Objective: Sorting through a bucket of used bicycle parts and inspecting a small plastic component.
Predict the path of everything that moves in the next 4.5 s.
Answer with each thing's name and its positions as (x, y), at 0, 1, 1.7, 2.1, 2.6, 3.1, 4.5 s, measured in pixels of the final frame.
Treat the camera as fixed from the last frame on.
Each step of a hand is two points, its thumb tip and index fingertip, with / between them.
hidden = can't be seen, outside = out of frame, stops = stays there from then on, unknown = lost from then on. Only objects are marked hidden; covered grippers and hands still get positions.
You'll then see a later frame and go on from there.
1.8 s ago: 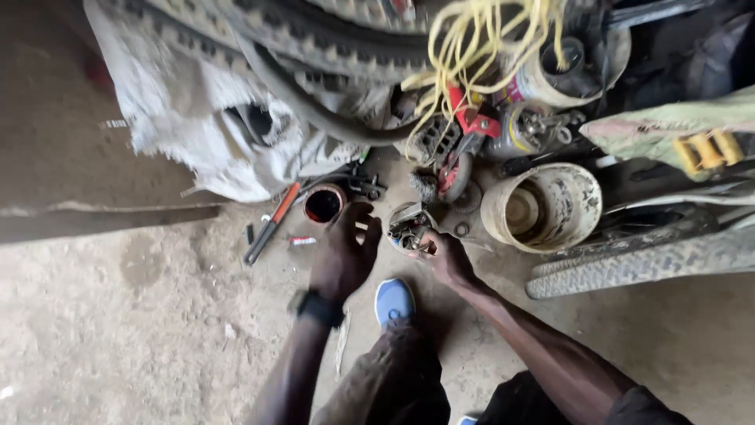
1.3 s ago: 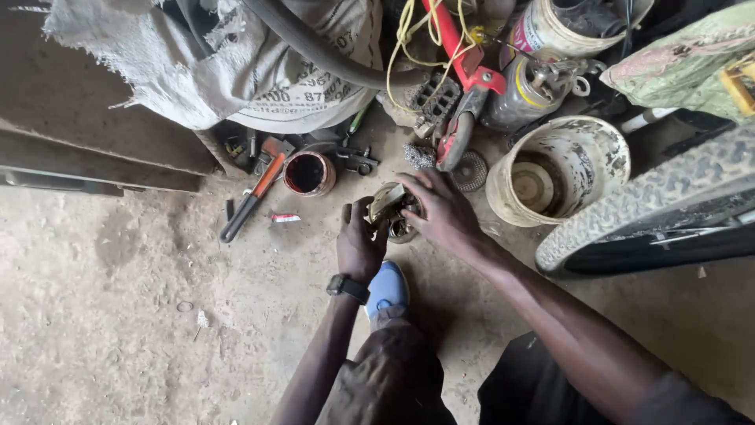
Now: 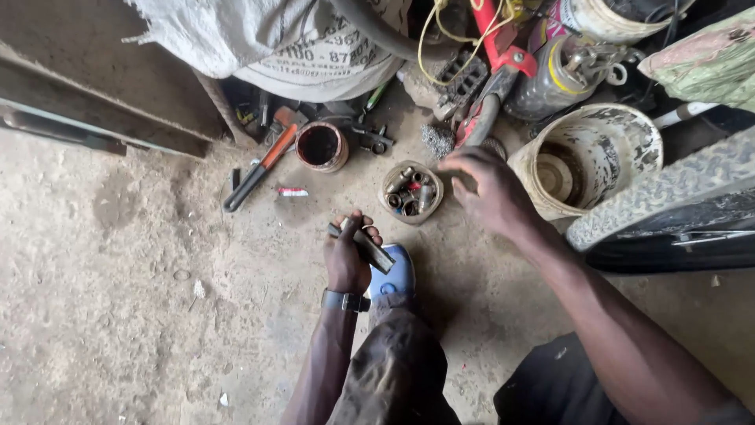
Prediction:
small translucent plastic jar of parts: (412, 192) (424, 199) (436, 192) (445, 191) (445, 191) (438, 169) (422, 179)
flat metal bar and rod bunch: (368, 248) (406, 236) (409, 220) (420, 218) (413, 216) (411, 244) (399, 117)
left hand: (358, 208)/(352, 216) (423, 226)/(399, 198) (426, 209)/(410, 184) (436, 211)/(421, 184) (432, 203)/(418, 182) (379, 198)/(403, 199) (418, 124)/(405, 120)
right hand: (449, 185)/(434, 174) (413, 221)/(424, 221) (420, 210)/(429, 205) (424, 215)/(432, 214) (442, 201)/(446, 201) (418, 192)/(420, 171) (455, 222)/(437, 209)

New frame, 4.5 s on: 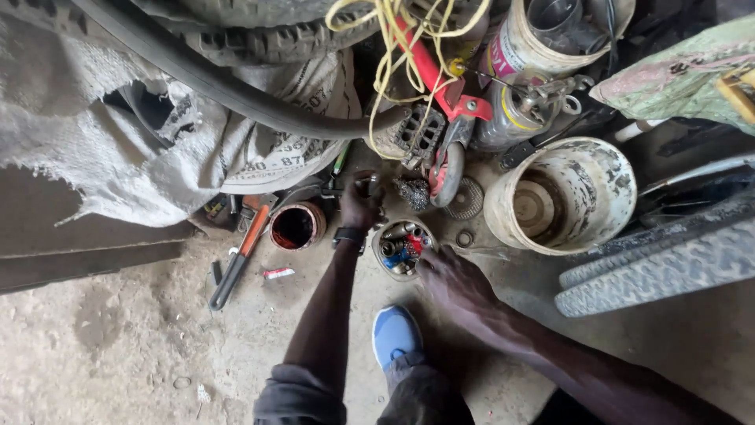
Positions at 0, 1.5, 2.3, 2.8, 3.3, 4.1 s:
small translucent plastic jar of parts: (403, 248) (423, 269) (413, 276) (418, 276) (428, 271) (407, 271)
flat metal bar and rod bunch: (367, 187) (369, 216) stops
short steel socket: hidden hidden hidden hidden (430, 269) (382, 233)
left hand: (388, 189)/(373, 186) (404, 285)/(399, 238) (422, 298)/(397, 254) (435, 306)/(402, 264) (432, 295)/(410, 258) (385, 250)/(373, 230)
right hand: (446, 285)/(426, 276) (465, 269)/(445, 256) (430, 267)/(431, 264) (429, 273)/(428, 267) (441, 280)/(440, 243) (419, 280)/(412, 256)

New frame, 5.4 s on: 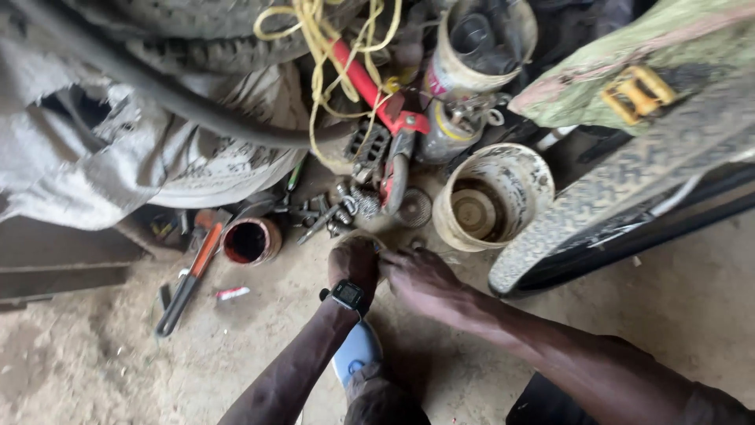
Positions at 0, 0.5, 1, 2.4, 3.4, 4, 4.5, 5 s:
small translucent plastic jar of parts: (360, 250) (361, 255) (365, 257) (367, 260) (359, 263) (359, 263) (359, 263) (363, 279)
hollow steel socket: hidden hidden hidden hidden (369, 276) (336, 227) (340, 231) (340, 231)
left hand: (376, 254)/(365, 257) (376, 254)/(365, 255) (373, 249)/(366, 259) (375, 264)/(370, 259) (349, 285)/(363, 265) (328, 220)/(322, 213) (314, 226)/(318, 217) (350, 292)/(338, 267)
right hand: (391, 283)/(385, 278) (410, 303)/(395, 299) (407, 295)/(400, 295) (401, 298)/(394, 298) (384, 271)/(367, 258) (393, 257)/(380, 244) (399, 254)/(386, 244) (404, 299)/(400, 299)

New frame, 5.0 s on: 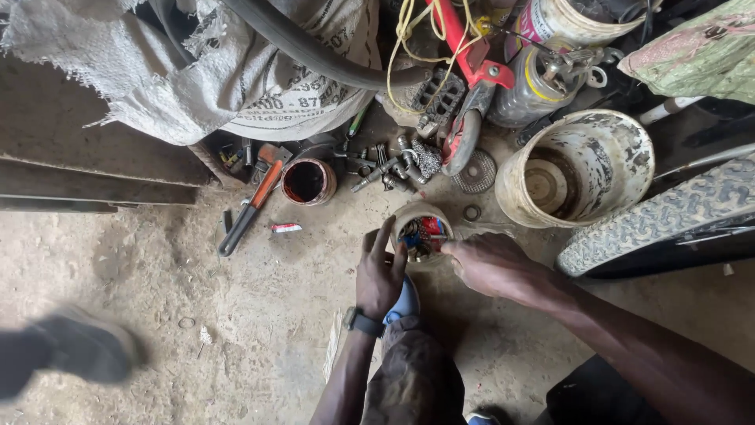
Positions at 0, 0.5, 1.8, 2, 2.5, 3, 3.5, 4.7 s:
handful of shiny metal nuts and cones: hidden hidden hidden hidden (458, 216) (447, 213) (435, 211) (453, 241)
left hand: (403, 245)/(393, 218) (411, 258)/(398, 221) (426, 264)/(405, 225) (429, 264)/(408, 224) (400, 249)/(384, 218) (416, 263)/(400, 225) (402, 254)/(386, 221) (413, 262)/(395, 226)
right hand: (456, 261)/(451, 260) (440, 252)/(427, 243) (419, 243)/(423, 252) (421, 236)/(423, 250) (438, 218)/(438, 221) (412, 256)/(420, 266) (421, 221)/(418, 217) (440, 253)/(430, 249)

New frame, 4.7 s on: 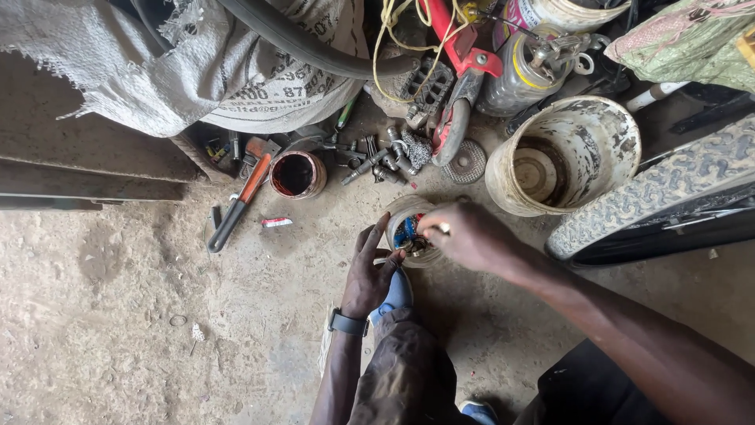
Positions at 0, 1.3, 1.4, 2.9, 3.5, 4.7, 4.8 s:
small translucent plastic jar of parts: (412, 230) (409, 230) (410, 228) (410, 213) (409, 211) (405, 216) (407, 218)
handful of shiny metal nuts and cones: (442, 228) (441, 219) (442, 217) (463, 214) (451, 215) (440, 240) (446, 247)
left hand: (403, 250)/(385, 215) (394, 243)/(378, 209) (394, 244)/(380, 209) (411, 215)/(412, 213) (415, 213)/(412, 215) (376, 235)/(369, 237) (372, 243)/(365, 247)
right hand: (430, 240)/(419, 236) (447, 222)/(416, 203) (445, 212)/(419, 202) (441, 221)/(436, 211) (434, 218)/(425, 205) (436, 243)/(426, 237) (440, 254)/(430, 247)

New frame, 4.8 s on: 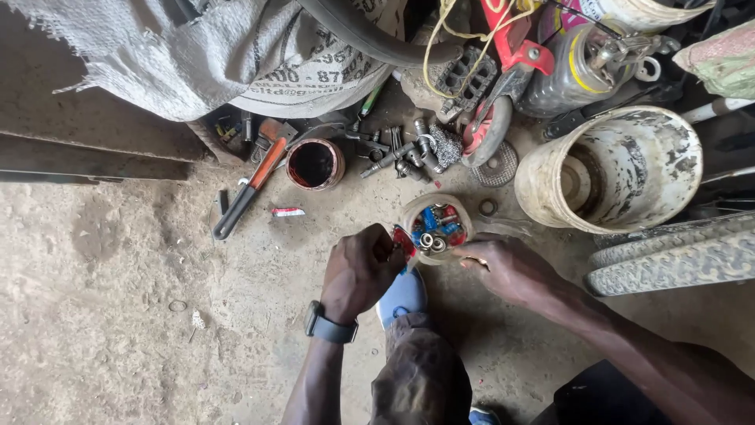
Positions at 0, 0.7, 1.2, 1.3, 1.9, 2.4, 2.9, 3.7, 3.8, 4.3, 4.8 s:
small translucent plastic jar of parts: (435, 227) (444, 233) (445, 233) (445, 233) (443, 241) (438, 234) (443, 234) (436, 206) stops
handful of shiny metal nuts and cones: (474, 261) (484, 285) (483, 287) (483, 288) (494, 298) (494, 276) (490, 271) (491, 221) (491, 219) (504, 220) (512, 220)
small red and blue plastic packet: (438, 220) (438, 220) (438, 220) (438, 220) hidden hidden (455, 272) (465, 237) (465, 232) (471, 236) (474, 241)
crumpled red and blue plastic packet: (403, 246) (428, 267) (439, 253) (438, 255) hidden hidden hidden hidden hidden hidden hidden
left hand: (399, 255)/(390, 258) (424, 274)/(416, 276) (442, 271)/(433, 269) (434, 266)/(427, 259) (454, 239)/(449, 230) (452, 242)/(448, 243) (440, 258)/(440, 255) (427, 224)/(431, 226) (443, 227)/(437, 226) (448, 228)/(442, 236) (438, 216)/(449, 239)
right hand: (468, 269)/(457, 260) (469, 284)/(456, 274) (465, 286)/(452, 277) (466, 288)/(453, 278) (470, 296)/(465, 297) (467, 278)/(455, 275) (467, 272)/(455, 267) (462, 227)/(455, 217) (462, 222)/(453, 215) (471, 219)/(467, 220) (477, 217)/(474, 222)

